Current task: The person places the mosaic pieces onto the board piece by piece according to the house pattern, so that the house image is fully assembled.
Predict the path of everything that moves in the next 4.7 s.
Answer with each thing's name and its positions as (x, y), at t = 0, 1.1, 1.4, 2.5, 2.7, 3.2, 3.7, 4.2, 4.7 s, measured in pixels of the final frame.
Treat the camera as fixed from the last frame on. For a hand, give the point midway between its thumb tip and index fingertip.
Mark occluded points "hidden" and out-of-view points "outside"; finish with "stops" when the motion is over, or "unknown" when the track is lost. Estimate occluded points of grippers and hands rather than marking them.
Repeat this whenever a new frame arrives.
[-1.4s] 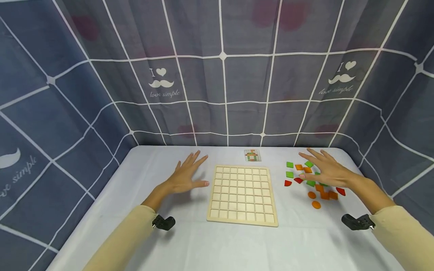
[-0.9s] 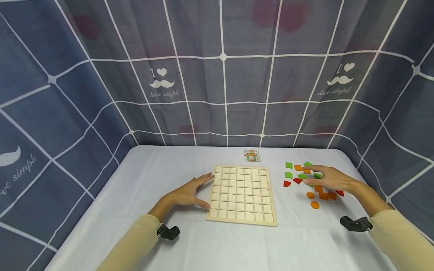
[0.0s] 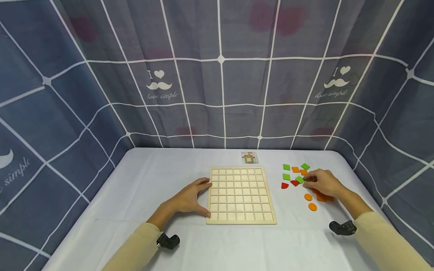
green square tile: hidden (286, 185) (267, 186) (222, 212) (222, 215) stops
right hand: (304, 185) (281, 183) (266, 186) (221, 214) (221, 216) (222, 216) (237, 212) (263, 194) (278, 176)

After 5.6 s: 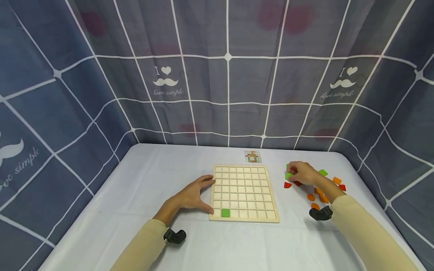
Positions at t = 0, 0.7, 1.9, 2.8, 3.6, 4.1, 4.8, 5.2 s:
green square tile: (289, 175) (277, 177) (230, 199) (225, 204) stops
right hand: (288, 178) (276, 179) (230, 200) (226, 205) (251, 192) (275, 181) (299, 177) (303, 181)

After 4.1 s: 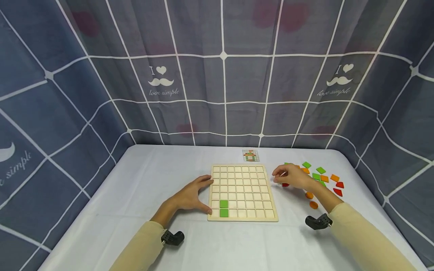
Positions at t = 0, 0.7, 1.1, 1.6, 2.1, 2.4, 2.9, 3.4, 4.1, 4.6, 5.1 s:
green square tile: (300, 178) (300, 178) (300, 177) (298, 177) (298, 177) (290, 178) (272, 181) (249, 188) (226, 194) (223, 196) (223, 197)
right hand: (273, 180) (298, 176) (301, 179) (300, 179) (300, 179) (291, 178) (272, 180) (249, 187) (225, 194) stops

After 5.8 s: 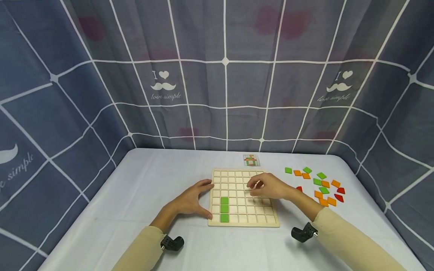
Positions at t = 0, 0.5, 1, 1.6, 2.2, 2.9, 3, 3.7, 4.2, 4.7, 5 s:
orange square tile: (318, 194) (318, 194) (318, 194) (318, 194) (318, 195) (289, 192) (284, 194) (250, 207) (234, 215) stops
right hand: (248, 193) (279, 188) (312, 194) (316, 198) (317, 198) (289, 194) (283, 196) (250, 210) (230, 217) (231, 219) (236, 218)

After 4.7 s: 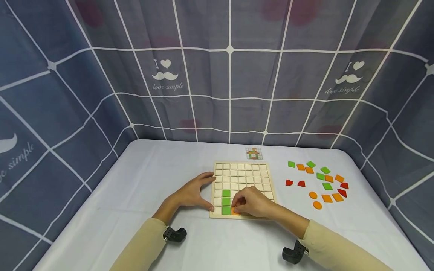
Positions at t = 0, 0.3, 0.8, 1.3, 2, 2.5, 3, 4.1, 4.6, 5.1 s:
orange square tile: (327, 198) (327, 198) (327, 198) (327, 198) (327, 198) (327, 196) (300, 192) (256, 211) (246, 212) (245, 211)
right hand: (232, 213) (238, 212) (257, 206) (288, 192) (326, 199) (327, 200) (300, 194) (256, 213) (245, 213) (243, 213)

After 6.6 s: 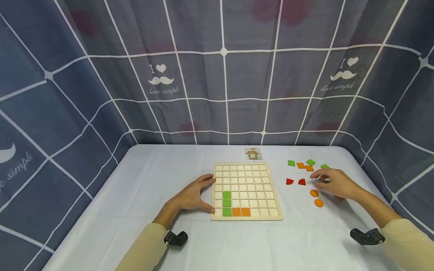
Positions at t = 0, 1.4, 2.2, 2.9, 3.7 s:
green square tile: hidden (301, 194) (276, 200) (254, 210) (255, 211)
right hand: (313, 185) (303, 197) (275, 202) (253, 212) (254, 209)

